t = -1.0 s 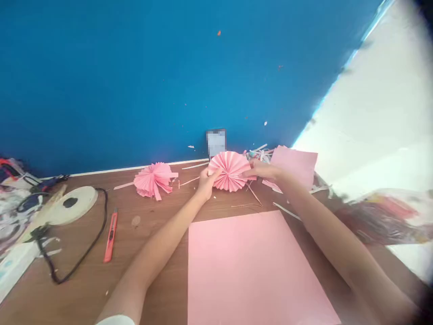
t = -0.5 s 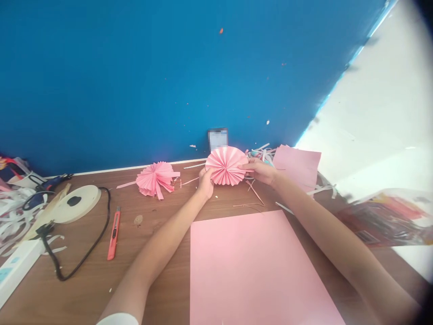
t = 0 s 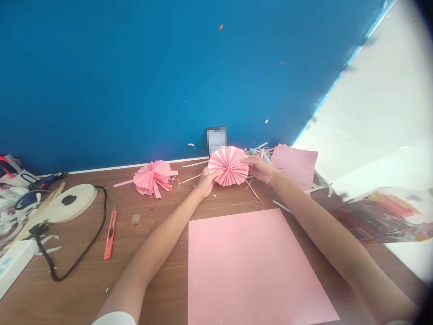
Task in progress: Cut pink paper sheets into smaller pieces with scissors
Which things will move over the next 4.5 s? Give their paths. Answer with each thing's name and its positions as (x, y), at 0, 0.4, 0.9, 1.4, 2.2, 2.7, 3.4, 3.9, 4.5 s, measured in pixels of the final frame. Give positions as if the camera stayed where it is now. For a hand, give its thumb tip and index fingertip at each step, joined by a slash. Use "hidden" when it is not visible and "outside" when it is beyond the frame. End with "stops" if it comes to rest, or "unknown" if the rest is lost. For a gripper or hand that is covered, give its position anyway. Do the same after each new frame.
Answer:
pink pleated paper fan: (229, 167) (232, 168) (232, 167) (230, 166) (220, 152) (154, 146) (158, 156) stops
large pink paper sheet: (249, 264) (249, 264) (249, 264) (249, 264) (249, 264) (249, 264) (246, 260) (243, 253) (233, 175)
left hand: (224, 171)/(223, 165) (229, 177)/(226, 164) (229, 176)/(227, 166) (227, 173)/(225, 163) (220, 161)/(219, 160) (158, 153)/(168, 152) (216, 165)/(216, 166) (214, 164)/(215, 165) (199, 158)/(215, 160)
right hand: (241, 162)/(239, 159) (241, 161)/(238, 157) (244, 160)/(240, 156) (243, 161)/(239, 157) (228, 169)/(225, 166) (213, 235)/(195, 210) (209, 250)/(190, 219) (208, 225)/(192, 215) (260, 145)/(263, 139)

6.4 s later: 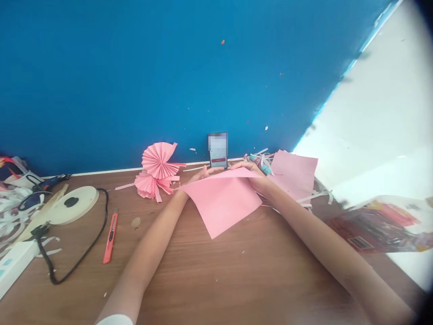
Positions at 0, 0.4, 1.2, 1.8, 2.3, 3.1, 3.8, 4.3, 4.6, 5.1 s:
large pink paper sheet: (221, 192) (232, 202) (229, 182) (223, 185) (226, 186) (220, 194) (224, 198) (228, 195) (227, 197) (231, 196)
left hand: (208, 166)/(213, 166) (225, 194)/(231, 180) (221, 182)/(219, 163) (208, 184)/(214, 163) (213, 185)/(216, 164) (207, 181)/(217, 175) (202, 164)/(218, 166) (210, 169)/(213, 164) (212, 170)/(210, 165) (214, 173)/(215, 167)
right hand: (237, 173)/(233, 170) (237, 169)/(234, 163) (256, 161)/(240, 160) (248, 164)/(240, 167) (246, 163)/(239, 161) (231, 177)/(233, 167) (229, 176)/(228, 167) (234, 170)/(233, 164) (234, 170)/(233, 167) (236, 166)/(237, 170)

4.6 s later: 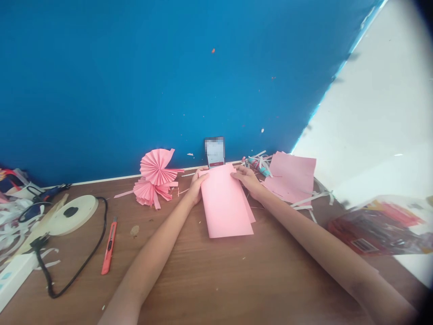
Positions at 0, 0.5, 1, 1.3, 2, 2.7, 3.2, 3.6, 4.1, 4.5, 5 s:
large pink paper sheet: (225, 201) (229, 201) (233, 202) (244, 221) (221, 184) (219, 194) (220, 201) (222, 203) (222, 206) stops
left hand: (209, 175)/(208, 170) (211, 178)/(213, 171) (210, 177)/(211, 173) (212, 177)/(217, 181) (197, 174)/(192, 176) (211, 181)/(213, 175) (225, 183)/(227, 181) (230, 187)/(226, 188) (235, 185)/(230, 188) (235, 185)/(235, 186) (231, 188)/(227, 191)
right hand: (231, 174)/(231, 170) (233, 170)/(235, 173) (234, 169)/(236, 174) (226, 184)/(230, 188) (242, 165)/(238, 168) (235, 176)/(238, 180) (239, 175)/(237, 181) (241, 182)/(240, 186) stops

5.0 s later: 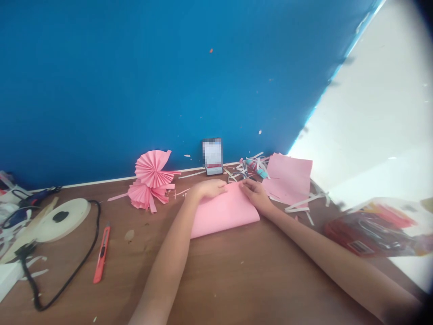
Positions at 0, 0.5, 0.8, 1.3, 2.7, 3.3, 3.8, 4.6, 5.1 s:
left hand: (229, 190)/(224, 193) (226, 194)/(220, 194) (226, 193)/(221, 194) (221, 193)/(215, 195) stops
right hand: (241, 185)/(239, 188) (242, 184)/(240, 187) (242, 184)/(241, 187) (244, 183)/(243, 186) (227, 225)/(212, 214) (232, 270)/(208, 233) (232, 252)/(220, 249) (229, 220)/(225, 228) (236, 210)/(233, 219)

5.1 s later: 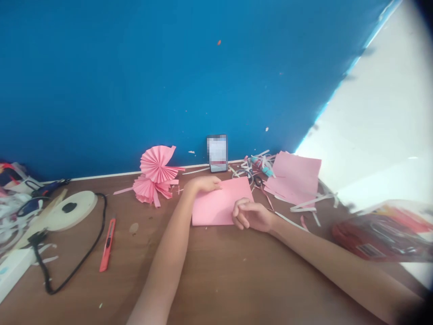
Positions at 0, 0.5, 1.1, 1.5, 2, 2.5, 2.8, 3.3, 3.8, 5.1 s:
large pink paper sheet: (222, 201) (223, 180) (219, 184) (223, 186) (224, 184) (227, 182) (228, 182) (231, 182) (234, 180) (240, 172)
left hand: (223, 188)/(219, 192) (216, 168)/(216, 172) (213, 172)/(212, 176) (216, 172)/(215, 175) (218, 171)/(218, 175) (220, 170)/(220, 174) (221, 169)/(221, 173) (222, 169)/(222, 172) (224, 168)/(225, 171) (226, 163)/(228, 166)
right hand: (239, 206)/(236, 216) (238, 198)/(235, 215) (247, 188)/(243, 203) (245, 189)/(239, 209) (242, 192)/(235, 210) (240, 193)/(233, 213) (239, 194)/(233, 215) (236, 195)/(233, 216) (236, 195)/(232, 217) (235, 198)/(231, 219)

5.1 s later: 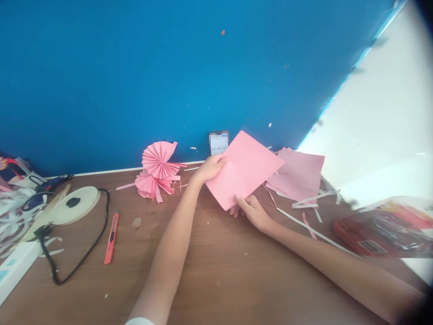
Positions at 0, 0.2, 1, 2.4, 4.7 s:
large pink paper sheet: (242, 169) (243, 170) (241, 168) (233, 177) (224, 207)
left hand: (229, 159)/(230, 162) (229, 159)/(230, 163) (227, 156)/(229, 157) (226, 164)/(225, 169) (223, 178)/(225, 178)
right hand: (237, 194)/(233, 215) (237, 194)/(234, 217) (230, 201)/(234, 216) (237, 195)/(238, 218) (243, 187)/(240, 181)

